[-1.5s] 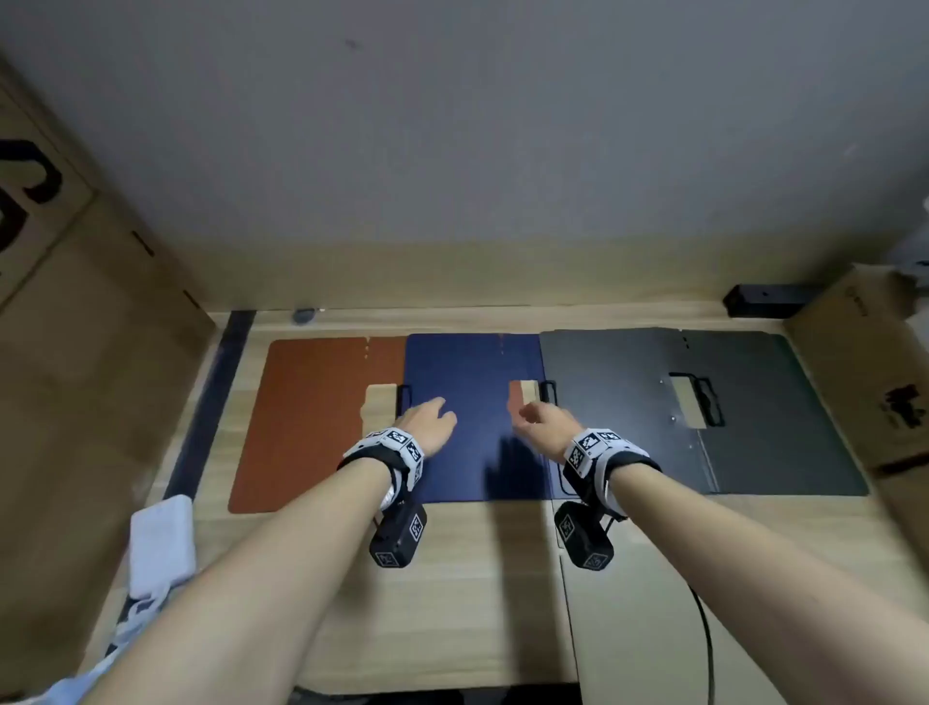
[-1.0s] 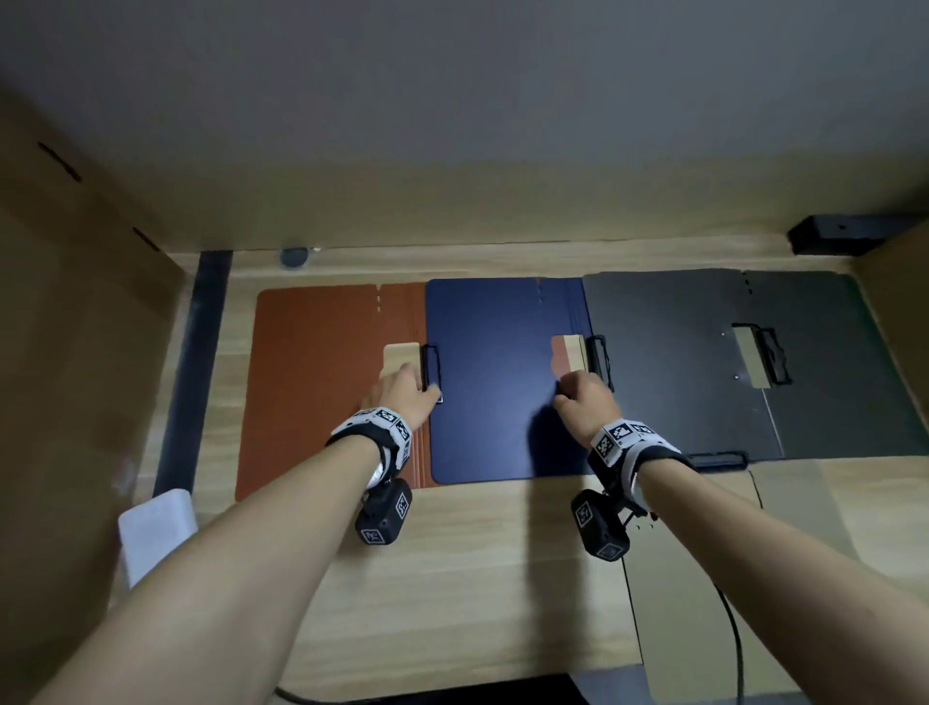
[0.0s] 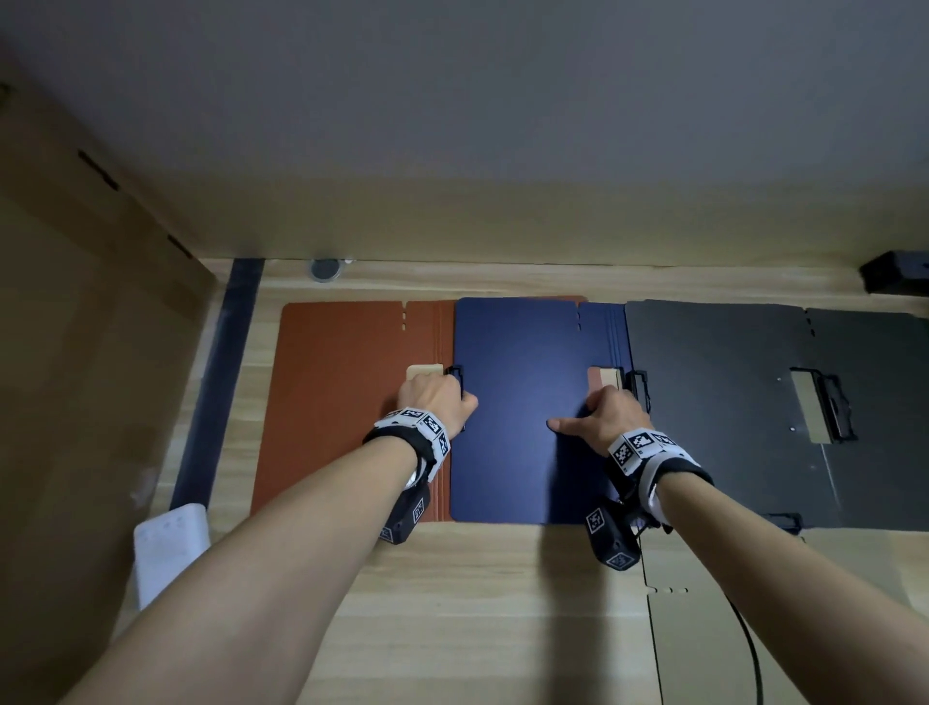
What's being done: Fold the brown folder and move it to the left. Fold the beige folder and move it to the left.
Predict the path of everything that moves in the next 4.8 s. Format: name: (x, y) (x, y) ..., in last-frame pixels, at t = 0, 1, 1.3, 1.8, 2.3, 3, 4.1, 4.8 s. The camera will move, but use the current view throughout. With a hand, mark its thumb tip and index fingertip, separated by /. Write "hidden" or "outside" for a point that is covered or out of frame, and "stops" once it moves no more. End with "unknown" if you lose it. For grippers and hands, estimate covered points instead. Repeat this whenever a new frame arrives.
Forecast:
brown folder: (380, 395) (361, 408) (364, 408) (348, 403) (335, 404) (396, 413) (328, 388) (317, 396)
left hand: (462, 391)/(444, 412) (265, 448)/(242, 433) (260, 447)/(210, 441) (234, 421)/(203, 395) (152, 407)/(117, 364) (359, 370)/(358, 399) (257, 416)/(232, 443) (384, 416)/(371, 374)
right hand: (544, 422)/(592, 425) (410, 489)/(421, 396) (409, 488)/(419, 396) (404, 484)/(416, 391) (431, 502)/(441, 434) (482, 397)/(464, 417) (383, 442)/(401, 396) (520, 490)/(502, 461)

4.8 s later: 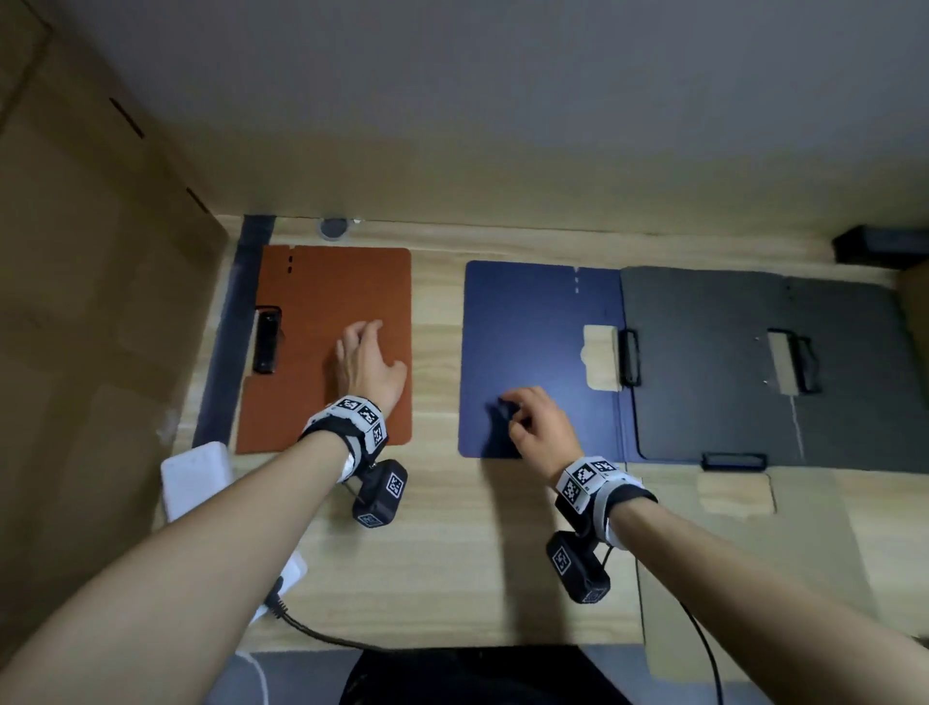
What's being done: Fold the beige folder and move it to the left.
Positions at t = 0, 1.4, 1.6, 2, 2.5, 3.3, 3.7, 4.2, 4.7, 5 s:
beige folder: (748, 531) (795, 577) (795, 580) (795, 600) (787, 621) (807, 665) outside outside outside (897, 511)
left hand: (392, 364)/(380, 326) (649, 456)/(666, 426) (647, 456)/(669, 424) (635, 493)/(666, 453) (622, 615)/(636, 563) (594, 648)/(630, 582) (653, 606)/(690, 583) (691, 591)/(691, 564) (627, 509)/(632, 496) (596, 489)/(609, 434)
right hand: (518, 430)/(501, 405) (722, 474)/(713, 445) (712, 495)/(711, 465) (720, 509)/(709, 481) (715, 599)/(714, 523) outside/(718, 617) (849, 685)/(826, 640) (862, 609)/(904, 611) (826, 476)/(859, 484) (767, 410)/(810, 427)

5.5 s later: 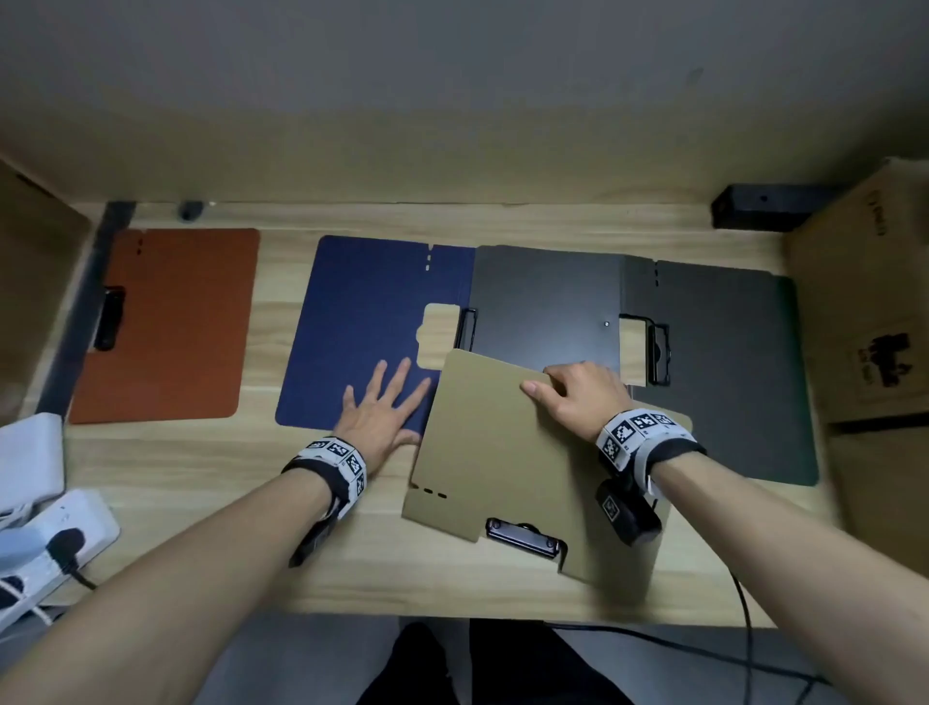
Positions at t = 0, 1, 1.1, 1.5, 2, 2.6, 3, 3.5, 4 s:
beige folder: (537, 472) (507, 586) (508, 584) (503, 585) (502, 585) (444, 405) (389, 300) (279, 303) (168, 323)
left hand: (422, 434)/(425, 376) (369, 458)/(385, 439) (361, 464)/(379, 443) (357, 479)/(375, 453) (351, 487)/(372, 458) (328, 380)/(313, 374) (328, 362)/(310, 342) (209, 333)/(190, 323) (106, 344)/(102, 339)
right hand: (527, 382)/(568, 400) (464, 514)/(483, 474) (470, 532)/(482, 473) (474, 536)/(483, 480) (475, 533)/(478, 478) (488, 338)/(507, 330) (452, 257)/(474, 268) (335, 325)/(361, 304) (226, 348)/(257, 316)

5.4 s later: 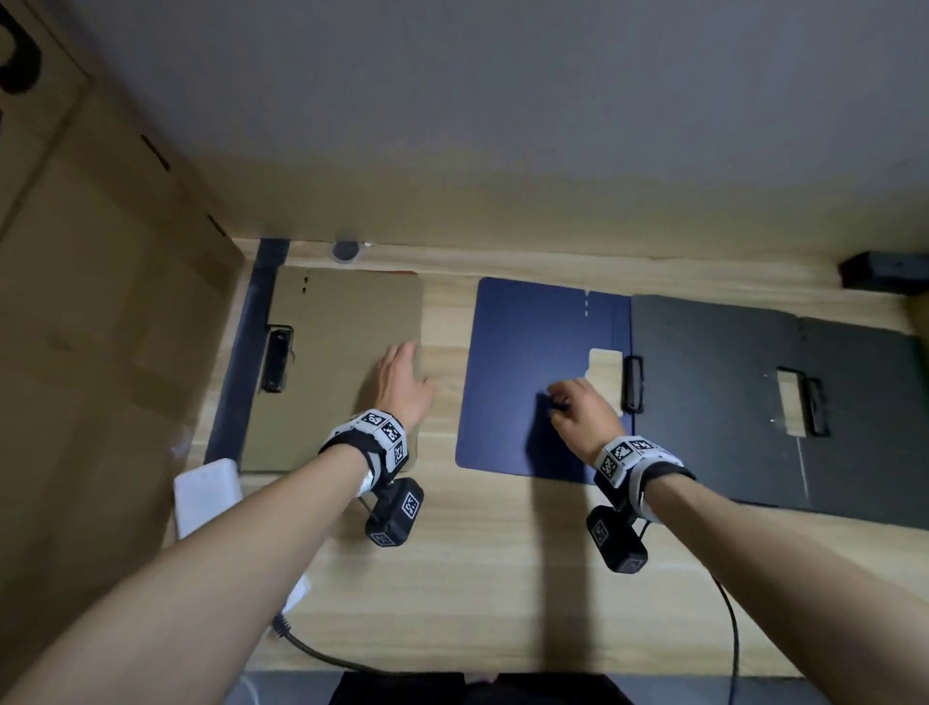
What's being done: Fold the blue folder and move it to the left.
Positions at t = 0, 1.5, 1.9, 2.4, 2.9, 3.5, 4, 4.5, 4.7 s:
blue folder: (555, 375) (564, 379) (560, 387) (545, 391) (528, 399) (491, 403) (550, 425) (579, 401) (561, 400)
gray folder: (784, 407) (746, 412) (752, 410) stops
left hand: (427, 380)/(417, 343) (619, 373)/(590, 387) (591, 374)/(573, 383) (454, 417)/(423, 407) (445, 419)/(434, 429) (367, 399)/(350, 405) (493, 369)/(474, 397) (492, 404)/(493, 422) (485, 432)/(466, 426)
right hand: (557, 416)/(550, 395) (745, 401)/(767, 411) (722, 401)/(754, 369) (595, 464)/(614, 397) (587, 466)/(605, 404) (598, 463)/(604, 421) (611, 398)/(609, 407) (643, 379)/(642, 371) (613, 408)/(617, 387)

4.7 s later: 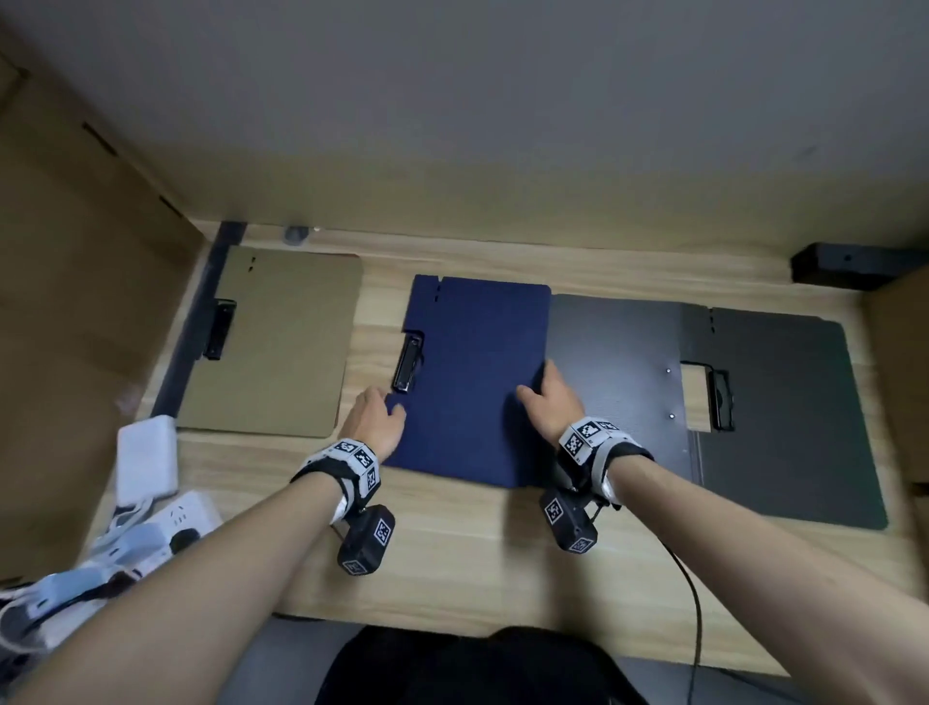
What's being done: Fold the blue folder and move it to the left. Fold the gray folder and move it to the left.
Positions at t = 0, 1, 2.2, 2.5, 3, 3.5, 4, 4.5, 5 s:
blue folder: (472, 379) (361, 341) (320, 353) (334, 357) stops
gray folder: (697, 404) (697, 404) (697, 404) (697, 404) (697, 404) (678, 404) (594, 398) (573, 389) (564, 394)
green folder: (859, 422) hidden hidden hidden hidden (902, 458) (824, 436) (637, 483) (637, 483)
left hand: (396, 406)/(383, 400) (288, 345)/(280, 350) (269, 374)/(249, 362) (279, 376)/(259, 363) (347, 385)/(332, 348) (527, 455)/(522, 428) (465, 425)/(466, 419) (603, 398)/(606, 386) (643, 391)/(626, 396)
right hand: (518, 390)/(531, 370) (409, 377)/(437, 368) (362, 378)/(396, 364) (378, 384)/(411, 371) (495, 411)/(506, 393) (660, 459)/(677, 422) (585, 452)/(593, 416) (739, 445)/(748, 429) (728, 433)/(749, 432)

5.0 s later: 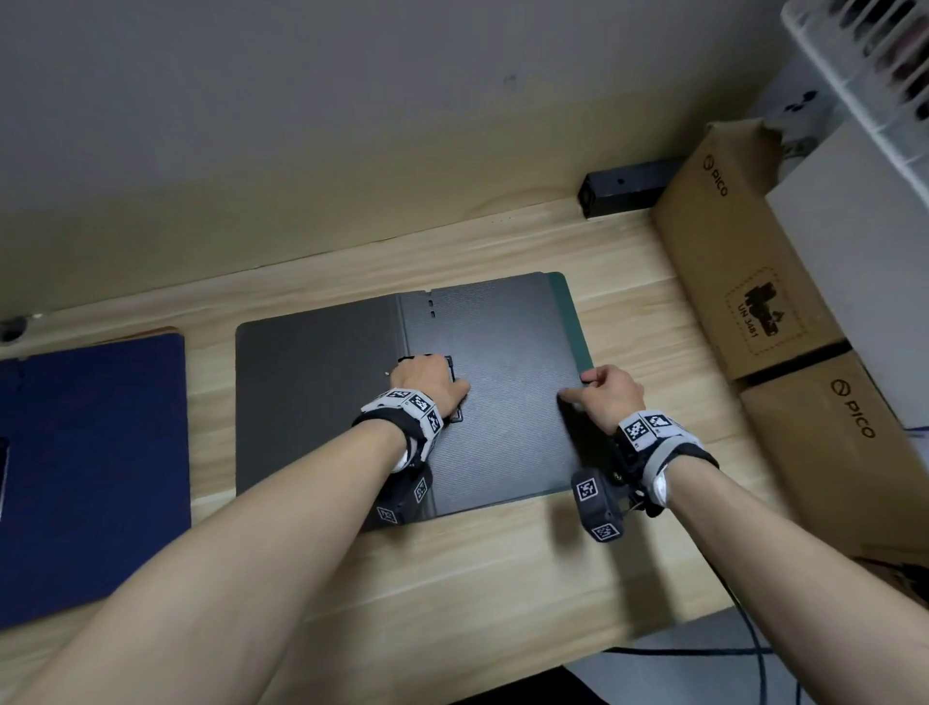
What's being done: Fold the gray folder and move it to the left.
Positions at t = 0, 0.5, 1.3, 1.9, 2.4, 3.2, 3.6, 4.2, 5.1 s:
gray folder: (421, 400) (430, 398) (437, 393) (446, 379) (429, 321) (321, 208) (331, 233) (376, 306) (359, 443)
left hand: (458, 381)/(438, 394) (457, 381)/(445, 384) (453, 509)/(442, 440) (458, 512)/(435, 442) (393, 417)/(396, 392) outside outside outside/(16, 388) (104, 540)/(43, 584)
right hand: (558, 393)/(581, 383) (574, 388)/(596, 386) (564, 398)/(594, 381) (502, 498)/(496, 416) (472, 395)/(459, 379) (325, 288)/(364, 316) (367, 240)/(399, 298) (341, 191)/(357, 206) (322, 429)/(305, 397)

